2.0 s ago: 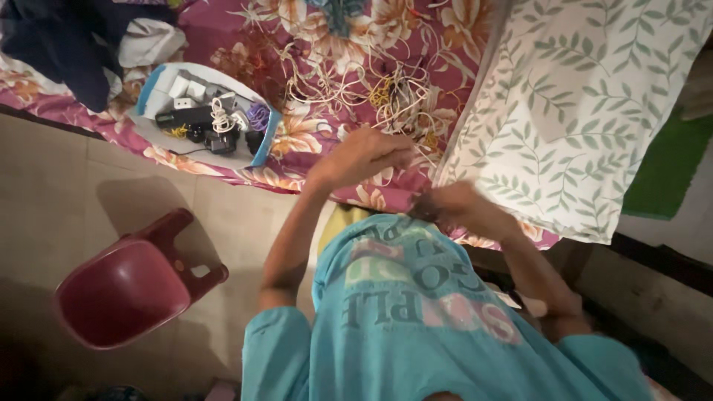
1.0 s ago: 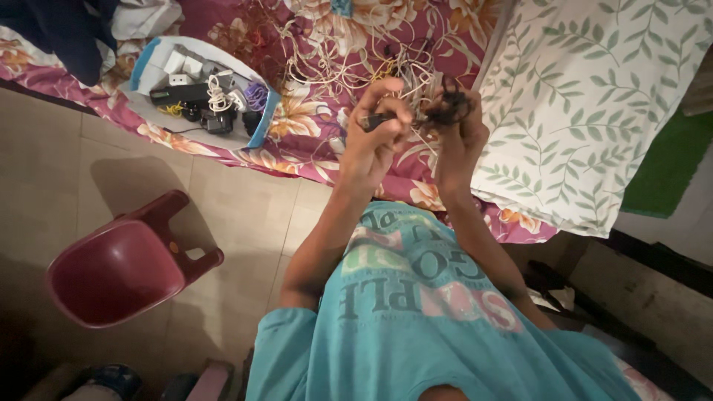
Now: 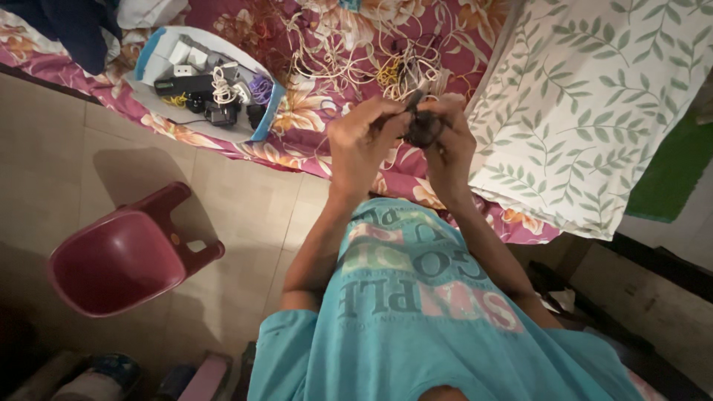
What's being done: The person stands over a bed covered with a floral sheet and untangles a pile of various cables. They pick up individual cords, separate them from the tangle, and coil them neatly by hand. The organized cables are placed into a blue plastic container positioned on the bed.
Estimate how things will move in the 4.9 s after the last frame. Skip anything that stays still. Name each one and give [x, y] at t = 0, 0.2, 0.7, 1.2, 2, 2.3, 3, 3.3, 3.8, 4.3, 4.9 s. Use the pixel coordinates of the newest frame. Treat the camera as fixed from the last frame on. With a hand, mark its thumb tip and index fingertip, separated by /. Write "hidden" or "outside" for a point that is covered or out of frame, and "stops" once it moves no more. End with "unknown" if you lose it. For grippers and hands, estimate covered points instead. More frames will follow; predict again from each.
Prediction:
black cable: [422, 126] [443, 117] [429, 125] [361, 119] [216, 88] [231, 89] stops
thick white cable: hidden hidden hidden hidden outside outside outside [441, 40] [446, 77] [436, 95] [421, 151]
left hand: [404, 119]/[401, 110] [406, 125]/[404, 121] [419, 139]/[403, 98] [350, 111]/[347, 101] [222, 84]/[211, 84] [225, 93]/[197, 74] outside [439, 49]/[442, 30] [426, 80]/[426, 53] [405, 116]/[408, 101] [417, 119]/[416, 108]
right hand: [427, 121]/[422, 114] [436, 118]/[434, 105] [420, 135]/[419, 124] [373, 134]/[363, 112] [442, 25]/[438, 17] outside outside [443, 58]/[431, 52] [446, 72]/[439, 54] [474, 72]/[469, 67] [439, 131]/[437, 133]

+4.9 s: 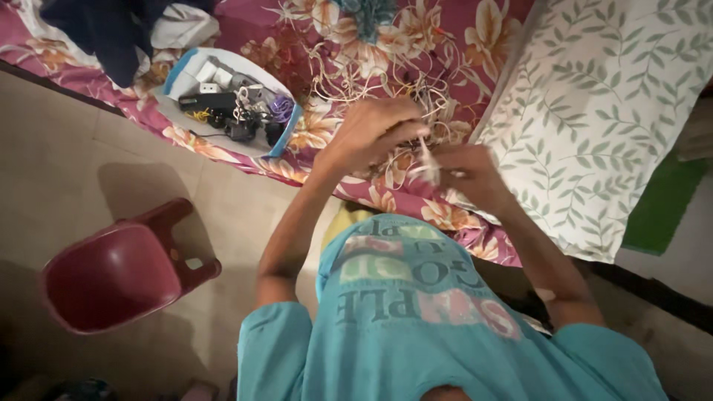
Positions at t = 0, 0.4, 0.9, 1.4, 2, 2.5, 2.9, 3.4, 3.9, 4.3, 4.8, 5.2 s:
thick white cable: [427, 164] [408, 151] [507, 116] [512, 85] [450, 196] [476, 109] [456, 121] [451, 126] [431, 141] [423, 146] [371, 126] [239, 97]
left hand: [423, 136]/[421, 126] [406, 128]/[418, 113] [417, 136]/[431, 122] [438, 149]/[446, 129] [429, 159]/[443, 151] [432, 163]/[448, 139] [449, 160]/[449, 141] [422, 133]/[417, 129] [418, 141]/[413, 124] [410, 144]/[410, 133] [353, 127]/[352, 122] [227, 101]/[229, 105]
right hand: [442, 149]/[440, 150] [435, 147]/[430, 151] [510, 108]/[502, 111] [509, 106]/[501, 113] [463, 186]/[459, 180] [473, 111]/[465, 98] [453, 125]/[449, 114] [445, 131]/[449, 118] [428, 151]/[429, 133] [424, 163]/[423, 137] [386, 147]/[377, 133] [385, 136]/[376, 127]

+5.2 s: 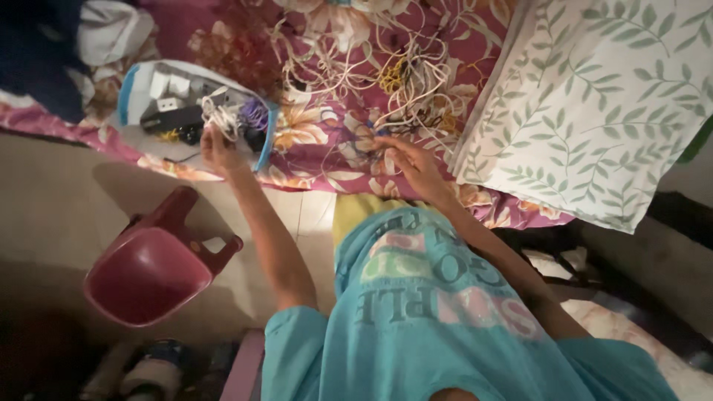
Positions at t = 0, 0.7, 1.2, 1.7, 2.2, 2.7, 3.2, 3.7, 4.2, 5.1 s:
thick white cable: [222, 118] [243, 115] stops
beige cable with orange plug: [427, 18] outside [420, 42] [462, 181] [540, 169] [425, 241] [555, 164] [461, 176] [478, 212] [478, 192]
left hand: [210, 121]/[213, 125] [227, 133]/[215, 130] [402, 74]/[411, 32] [416, 187]/[421, 158] [426, 198]/[431, 181] [426, 205]/[427, 197] [420, 209]/[435, 190] [427, 206]/[442, 193] [429, 189]/[430, 184] [437, 200]/[442, 181]
right hand: [390, 153]/[379, 139] outside [434, 63]/[432, 53] [456, 155]/[448, 159] [509, 144]/[497, 151] [460, 188]/[457, 192] [507, 148]/[496, 158] [499, 153]/[497, 146] [482, 209]/[470, 204] [464, 169]/[464, 147]

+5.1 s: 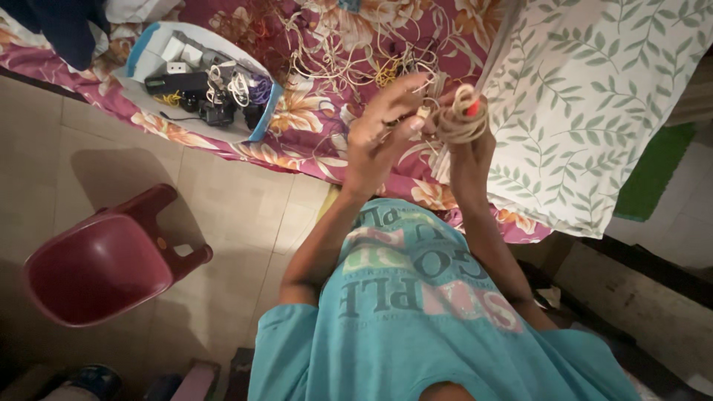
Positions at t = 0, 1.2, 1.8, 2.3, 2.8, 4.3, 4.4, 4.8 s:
beige cable with orange plug: [461, 116] [418, 154] [381, 132] [228, 112] [193, 99] stops
yellow cable: [388, 72] [388, 72] [388, 72] [388, 72] [388, 72] [311, 82] [354, 90] [419, 84]
left hand: [425, 126]/[431, 100] [408, 128]/[404, 131] [385, 137]/[370, 113] [213, 117]/[205, 114] [377, 100]/[362, 92] [183, 41]/[197, 29] [298, 69]/[307, 70] [418, 79]/[426, 86]
right hand: [447, 121]/[448, 102] [412, 166]/[409, 151] [381, 157]/[372, 146] [369, 180]/[355, 173] [418, 192]/[414, 179] [480, 144]/[486, 125] [473, 129]/[489, 100] [436, 116]/[441, 107]

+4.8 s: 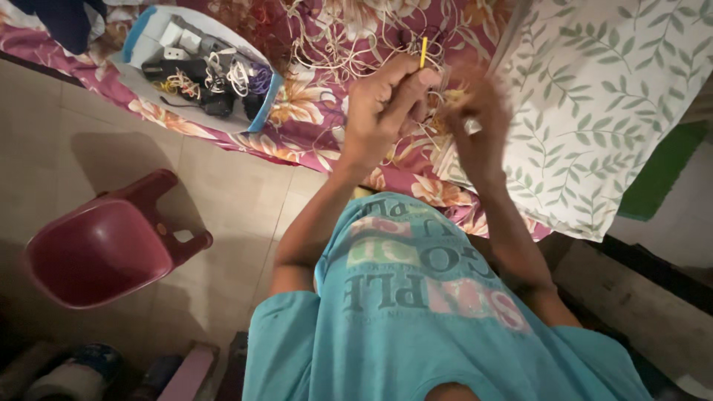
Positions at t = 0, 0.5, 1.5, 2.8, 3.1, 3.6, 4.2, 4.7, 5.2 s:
yellow cable: [424, 78] [448, 89] [444, 108] [426, 157] [455, 102] [457, 95] [452, 91] [437, 147] [407, 186]
left hand: [423, 73]/[431, 81] [426, 106]/[416, 79] [427, 104]/[440, 79] [426, 136]/[433, 125] [417, 156]/[428, 141] [421, 155]/[427, 140] [424, 150]/[430, 129] [429, 141]/[433, 136] [427, 151]/[425, 140]
right hand: [440, 110]/[445, 102] [441, 94]/[430, 106] [431, 115]/[418, 111] [436, 160]/[427, 153] [462, 110]/[451, 114] [467, 108]/[453, 114] [467, 104]/[453, 117] [450, 155]/[446, 162] [425, 181]/[420, 172]

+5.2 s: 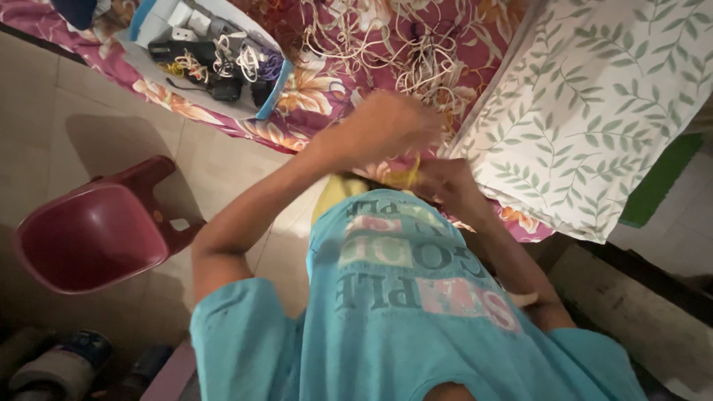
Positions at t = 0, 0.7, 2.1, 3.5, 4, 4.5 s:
yellow cable: [405, 176] [498, 69] [491, 96] [456, 105] [451, 110] [429, 127]
left hand: [427, 141]/[425, 131] [434, 136]/[454, 107] [452, 143]/[460, 109] [410, 104]/[415, 100] [416, 109]/[423, 103] [424, 118]/[426, 108]
right hand: [423, 173]/[419, 164] [506, 89]/[486, 99] [501, 105]/[480, 108] [466, 111]/[462, 101] [457, 116]/[457, 110] [428, 132]/[428, 121]

